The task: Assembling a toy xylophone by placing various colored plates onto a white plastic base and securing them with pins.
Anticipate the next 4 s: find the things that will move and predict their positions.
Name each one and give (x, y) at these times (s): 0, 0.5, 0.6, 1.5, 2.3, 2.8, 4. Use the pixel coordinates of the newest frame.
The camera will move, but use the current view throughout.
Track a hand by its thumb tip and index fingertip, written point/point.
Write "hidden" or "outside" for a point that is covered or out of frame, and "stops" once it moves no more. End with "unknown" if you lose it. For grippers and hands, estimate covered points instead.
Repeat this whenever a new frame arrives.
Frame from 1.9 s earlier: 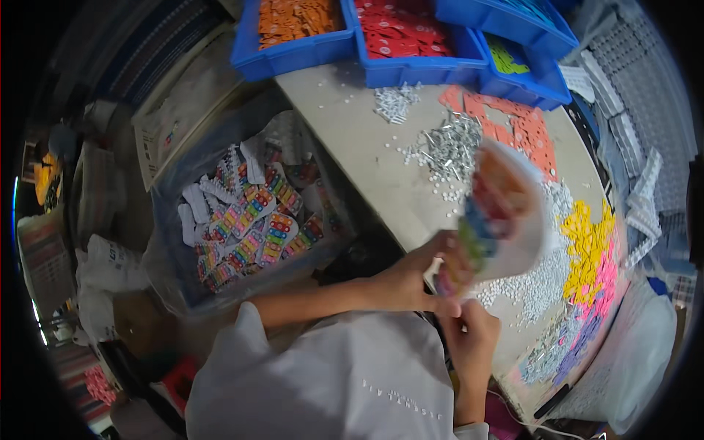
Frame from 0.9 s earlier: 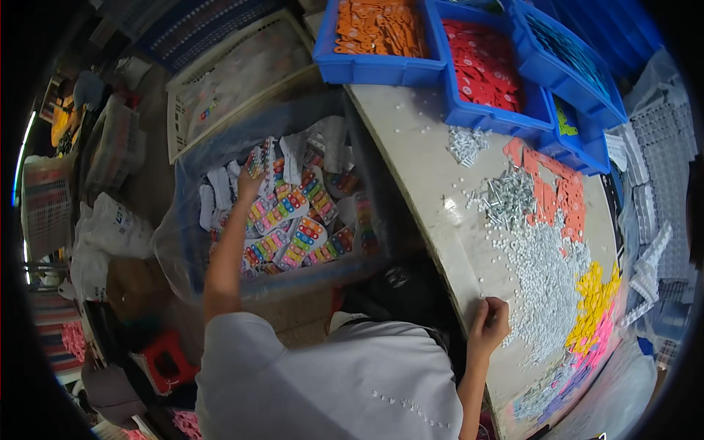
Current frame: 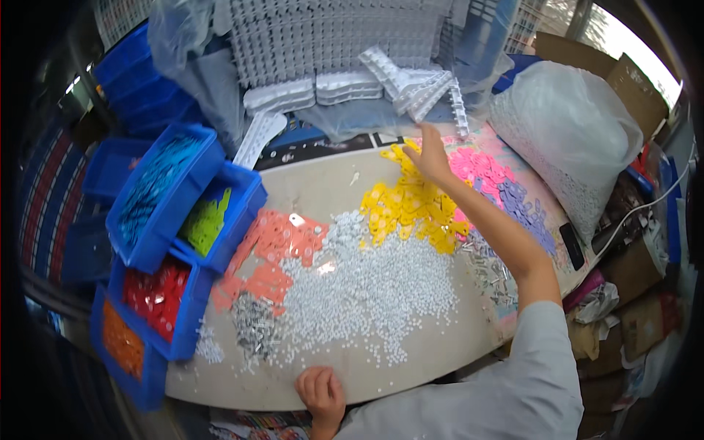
loose bunch of white plastic bases: (409, 86) (403, 84) (396, 85) (339, 138) (345, 164) stops
stack of white plastic bases: hidden hidden hidden (412, 80) (410, 83) (414, 83) (398, 145)
left hand: (334, 378)/(331, 371) (331, 382)/(327, 378) (331, 387)/(327, 381) (328, 382)/(325, 377) (335, 394)/(331, 385) (341, 399)/(337, 387) (344, 388)/(337, 381)
right hand: (405, 148)/(415, 125) (386, 85)/(406, 68) (386, 87)/(405, 72) (328, 174)/(317, 157) (383, 103)/(398, 81) (391, 90)/(399, 77) (321, 107)/(320, 105)

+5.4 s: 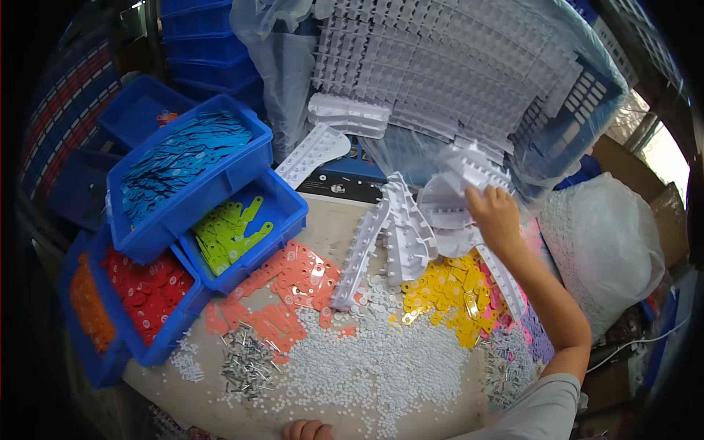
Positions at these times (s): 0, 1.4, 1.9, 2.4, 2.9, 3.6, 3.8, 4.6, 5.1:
stack of white plastic bases: (475, 173) (470, 200) (470, 200) (470, 200) hidden hidden hidden hidden hidden
stack of white plastic bases: (349, 115) (353, 113) (360, 114) (400, 144) (388, 183) (465, 225) stops
left hand: (334, 439)/(327, 427) outside/(333, 437) outside/(332, 431) (340, 439)/(334, 425) (333, 426)/(333, 421) (351, 425)/(340, 406) (352, 423)/(347, 406) (293, 388)/(290, 381) (277, 361)/(278, 357)
right hand: (476, 203)/(472, 193) (353, 135)/(349, 129) (354, 132)/(352, 127) (394, 168)/(392, 162) (425, 200)/(430, 187) (398, 404)/(404, 397) (477, 374)/(478, 371) (491, 364)/(494, 363) (407, 384)/(411, 378)

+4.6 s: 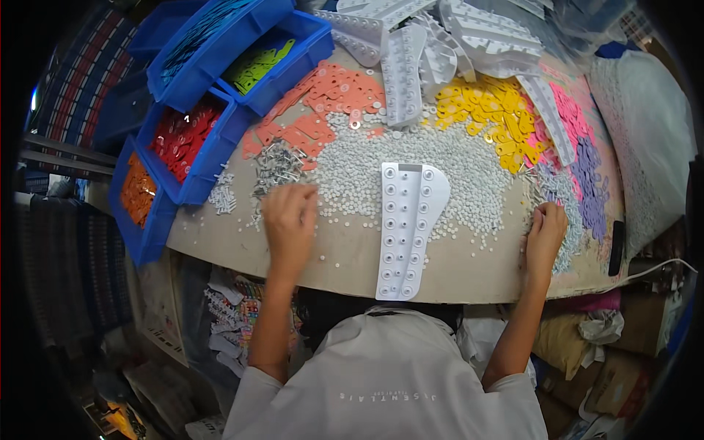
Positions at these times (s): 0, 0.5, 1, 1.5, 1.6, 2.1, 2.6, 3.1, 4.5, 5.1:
left hand: (317, 199)/(314, 191) (307, 177)/(307, 172) (304, 177)/(306, 171) (330, 177)/(329, 167) (357, 181)/(357, 172) (405, 184)/(400, 177) (315, 168)/(315, 162) (295, 167)/(291, 162) (352, 202)/(349, 197) (290, 203)/(289, 199)
right hand: (536, 211)/(539, 210) (437, 195)/(442, 186) (412, 175)/(414, 170) (530, 189)/(534, 172) (534, 199)/(539, 184) (531, 196)/(533, 191) (539, 194)/(541, 187) (425, 205)/(427, 197) (540, 214)/(544, 208) (543, 210)/(548, 210)

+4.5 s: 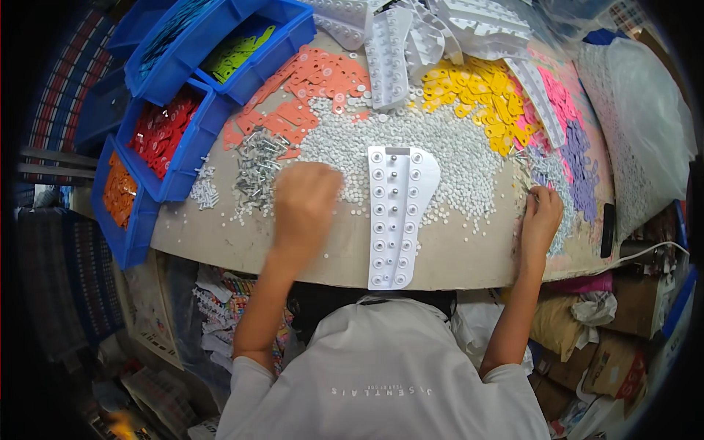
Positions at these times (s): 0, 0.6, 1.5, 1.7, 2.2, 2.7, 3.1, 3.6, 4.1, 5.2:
small metal pin: hidden hidden (368, 236) (374, 243) (386, 243) (393, 245) (398, 246) (394, 246) stops
left hand: (339, 190)/(336, 185) (274, 195)/(274, 190) (359, 240)/(357, 231) (369, 246)/(367, 240) (382, 246)/(380, 239) (389, 248)/(391, 242) (388, 250)/(390, 244) (256, 202)/(255, 199) (277, 185)/(277, 175) (380, 276)/(386, 270)
right hand: (532, 198)/(535, 192) (535, 194)/(539, 194) (410, 227)/(410, 218) (407, 236)/(404, 223) (400, 240)/(396, 228) (402, 227)/(403, 221) (410, 247)/(415, 238) (389, 270)/(392, 265) (507, 221)/(512, 209) (444, 236)/(444, 228)

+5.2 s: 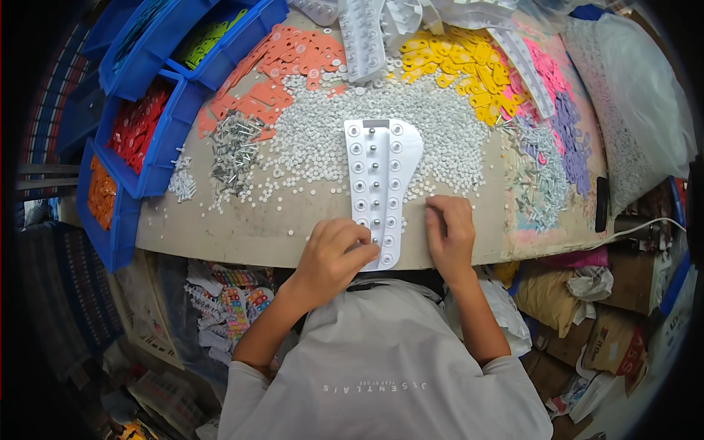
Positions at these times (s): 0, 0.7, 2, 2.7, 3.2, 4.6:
left hand: (367, 257)/(372, 250) (317, 210)/(317, 199) (355, 130)/(352, 126) (355, 94)/(353, 88) (354, 97)/(350, 89) (355, 152)/(357, 146)
right hand: (432, 211)/(432, 203) (407, 102)/(405, 97) (399, 132)/(402, 126) (397, 109)/(404, 109) (382, 82)/(383, 78) (403, 154)/(399, 144)

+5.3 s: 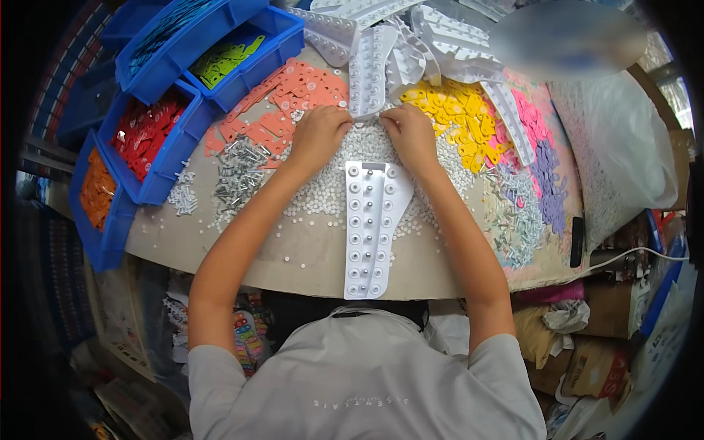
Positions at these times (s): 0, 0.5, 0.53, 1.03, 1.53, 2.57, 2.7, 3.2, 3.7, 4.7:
loose bunch of white plastic bases: (387, 64) (387, 64) (387, 64) (387, 64) (387, 64) (387, 64) (387, 64) (388, 42) stops
left hand: (349, 127)/(349, 122) (353, 137)/(352, 133) (352, 143)/(351, 139) (356, 210)/(356, 202) (357, 204)/(354, 198) (329, 68)/(328, 65) (340, 91)/(341, 85) (357, 87)/(352, 67) (379, 101)/(373, 83) (365, 126)/(368, 119)
right hand: (385, 122)/(385, 118) (399, 137)/(401, 133) (401, 144)/(403, 139) (390, 209)/(391, 204) (394, 208)/(397, 204) (394, 109)/(390, 100) (391, 102)/(390, 94) (377, 68)/(392, 76) (396, 66)/(396, 72) (404, 124)/(404, 120)

